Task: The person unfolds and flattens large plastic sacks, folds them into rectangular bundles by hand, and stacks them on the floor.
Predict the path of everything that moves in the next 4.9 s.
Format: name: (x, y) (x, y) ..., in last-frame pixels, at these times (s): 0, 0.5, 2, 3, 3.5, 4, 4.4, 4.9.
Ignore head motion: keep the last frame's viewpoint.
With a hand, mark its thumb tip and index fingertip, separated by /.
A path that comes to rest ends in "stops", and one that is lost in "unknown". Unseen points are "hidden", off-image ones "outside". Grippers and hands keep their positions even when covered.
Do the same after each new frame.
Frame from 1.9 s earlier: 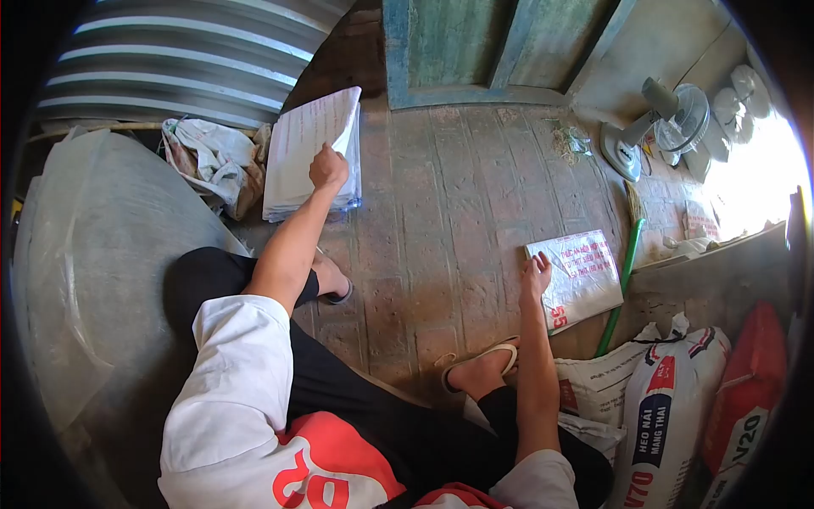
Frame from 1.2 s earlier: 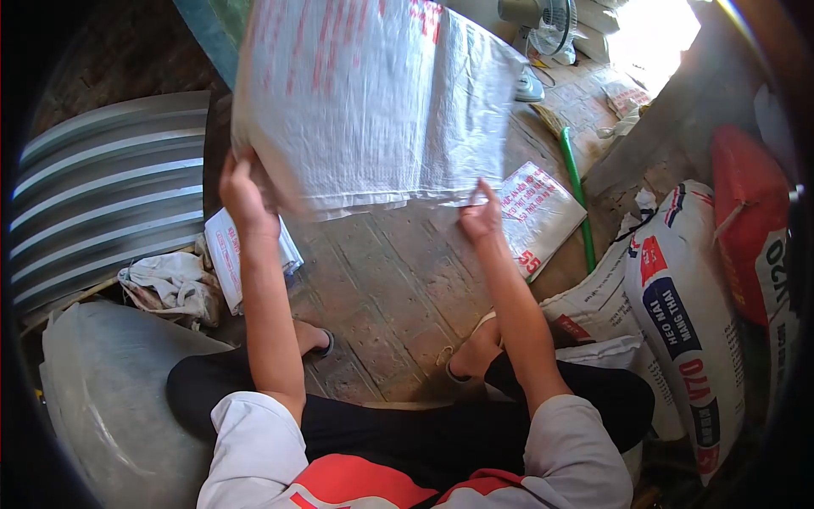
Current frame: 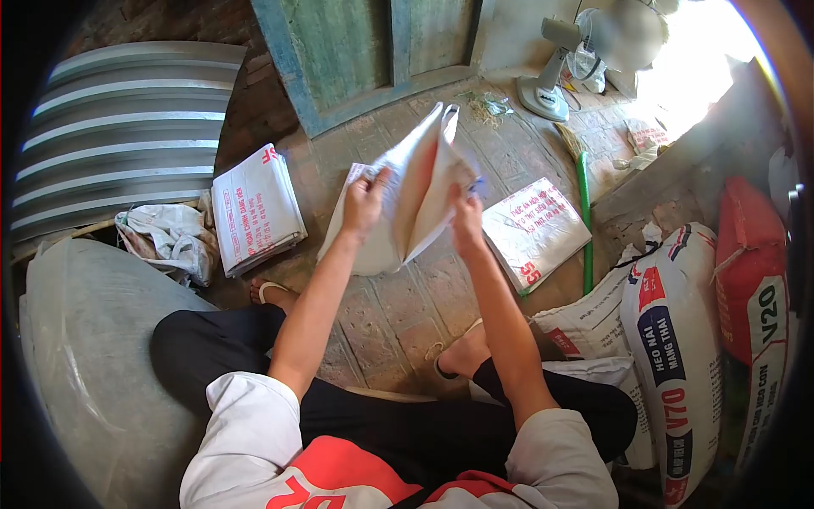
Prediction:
white plastic sack with red print: (404, 201) (419, 198) (426, 222) (427, 218) (430, 213) (416, 216) (436, 222) (413, 218)
left hand: (389, 168)/(392, 177) (217, 193)/(221, 206) (358, 132)/(360, 139) (424, 166)/(421, 153) (429, 183)/(442, 185) (331, 125)/(340, 100) (359, 135)/(369, 136) (435, 165)/(432, 154)
right hand: (454, 185)/(448, 179) (594, 232)/(593, 227) (493, 151)/(486, 147) (443, 169)/(447, 146) (452, 166)/(440, 161) (524, 235)/(499, 223) (558, 217)/(549, 184) (476, 174)/(495, 116)

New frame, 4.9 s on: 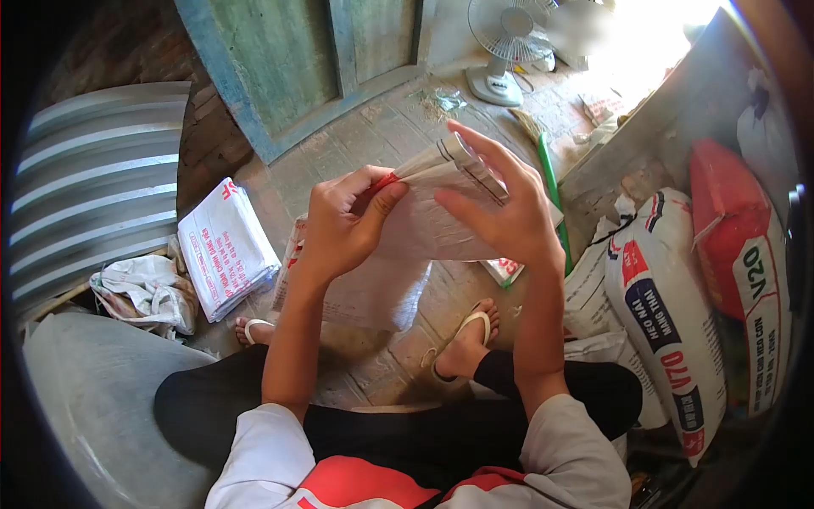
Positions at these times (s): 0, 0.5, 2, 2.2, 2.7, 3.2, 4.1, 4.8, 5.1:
white plastic sack with red print: (388, 248) (405, 260) (413, 263) (414, 262) (426, 262) (442, 231) (518, 180) (528, 207) (525, 208)
left hand: (402, 188)/(397, 176) (417, 193)/(404, 172) (417, 195)/(404, 185) (416, 195)/(402, 185) (421, 194)/(409, 186) (412, 199)/(405, 191) (405, 226)/(401, 213) (413, 259)/(411, 261) (421, 262)/(411, 260)
right hand: (447, 193)/(459, 129) (426, 198)/(431, 171) (428, 193)/(420, 176) (430, 192)/(418, 178) (435, 185)/(431, 176) (538, 132)/(534, 128) (621, 56)/(611, 53) (641, 106)/(637, 100) (644, 100)/(639, 97)

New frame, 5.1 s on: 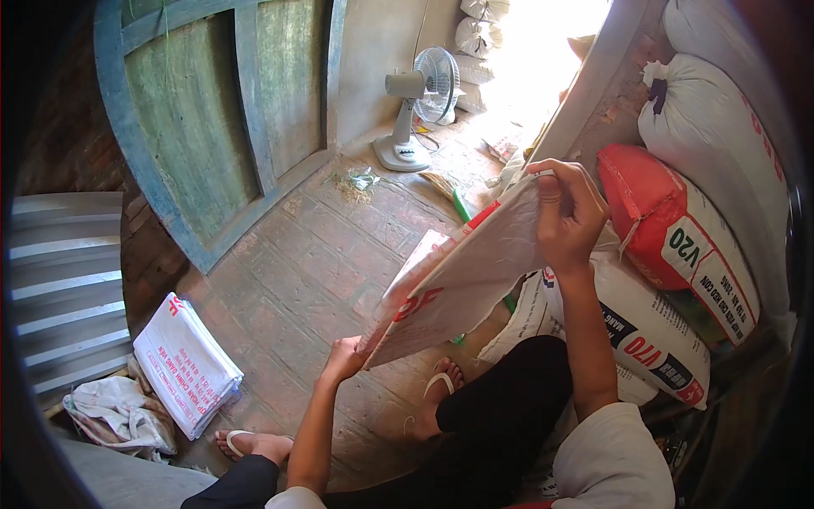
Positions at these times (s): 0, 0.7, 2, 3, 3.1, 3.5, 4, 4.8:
white plastic sack with red print: (458, 280) (455, 281) (430, 297) (440, 274) (444, 287) (435, 294) (437, 272) (472, 288)
left hand: (375, 346)/(365, 346) (358, 355)/(357, 346) (361, 341)/(355, 346) (356, 340)/(350, 346) (348, 340)/(344, 343) (355, 343)/(350, 346) (366, 342)/(359, 347) (324, 342)/(322, 342)
right hand: (544, 169)/(540, 166) (539, 185)/(535, 181) (460, 247)/(456, 239) (509, 209)/(505, 203) (517, 209)/(512, 204) (489, 235)/(486, 231) (510, 212)/(505, 208) (586, 189)/(579, 182)

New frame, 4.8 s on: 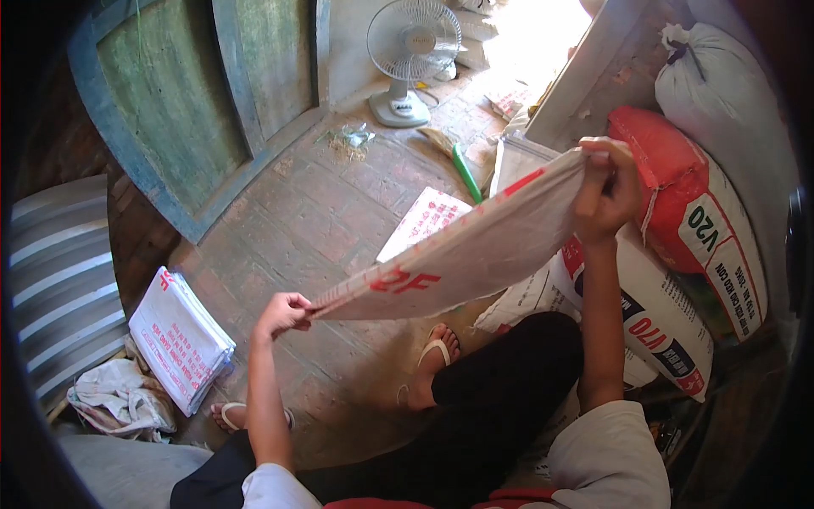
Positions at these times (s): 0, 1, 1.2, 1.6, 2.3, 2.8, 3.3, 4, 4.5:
white plastic sack with red print: (464, 255) (440, 265) (429, 265) (449, 235) (435, 191) (440, 206) (425, 230) (430, 362) (303, 283)
left hand: (310, 310)/(309, 309) (397, 292)/(390, 278) (380, 285)/(368, 278) (346, 295)/(336, 304) (289, 264)/(281, 240) (285, 257)/(285, 252) (256, 263)/(255, 260) (255, 405)/(230, 403) (191, 274)/(180, 270)
right hand: (600, 147)/(592, 138) (529, 100)/(513, 102) (517, 80)/(503, 80) (532, 37)/(525, 33) (574, 67)/(566, 64) (576, 78)/(568, 73) (585, 130)/(577, 123) (547, 319)/(540, 320) (382, 141)/(375, 147)

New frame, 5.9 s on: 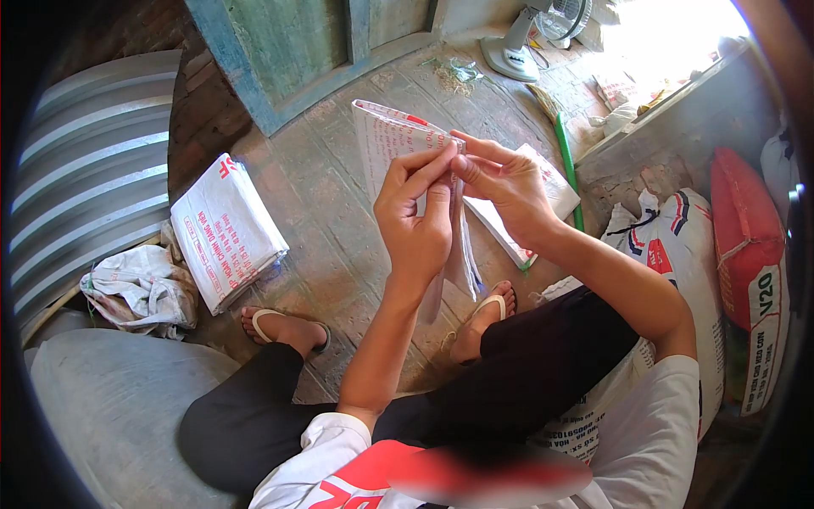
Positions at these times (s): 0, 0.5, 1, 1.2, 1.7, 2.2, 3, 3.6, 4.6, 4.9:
white plastic sack with red print: (407, 159) (448, 189) (511, 181) (523, 191) (406, 247) (395, 262) (394, 256) (395, 261) (392, 255) (390, 256)
left hand: (441, 179)/(453, 148) (385, 180)/(340, 140) (482, 192)/(460, 143) (472, 186)/(450, 176) (342, 233)/(336, 240) (333, 266)/(320, 260) (376, 237)/(365, 207) (389, 259)/(380, 228) (402, 285)/(399, 257) (401, 285)/(398, 256)
right hand: (459, 160)/(447, 138) (513, 141)/(503, 127) (558, 133)/(542, 124) (556, 120)/(546, 106) (400, 194)/(402, 171) (406, 236)/(406, 210) (405, 235)/(403, 209) (406, 246)/(404, 216) unknown

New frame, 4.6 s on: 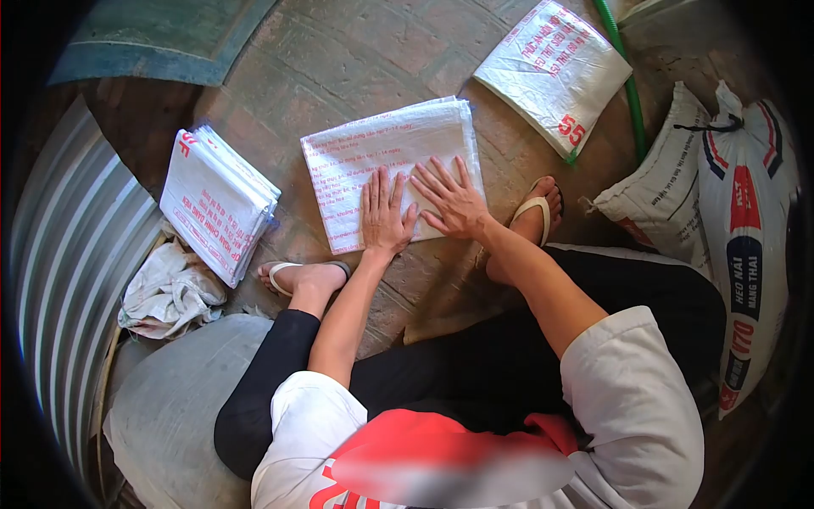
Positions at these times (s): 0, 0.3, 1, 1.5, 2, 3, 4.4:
white plastic sack with red print: (392, 172) (390, 173) (391, 184) (390, 173) (392, 175) (389, 172) (407, 180)
left hand: (413, 205)/(401, 173) (412, 205)/(399, 171) (359, 194)/(340, 167) (356, 190)/(325, 164) (346, 181)/(320, 160) (355, 153)/(330, 124) (332, 183)/(342, 180)

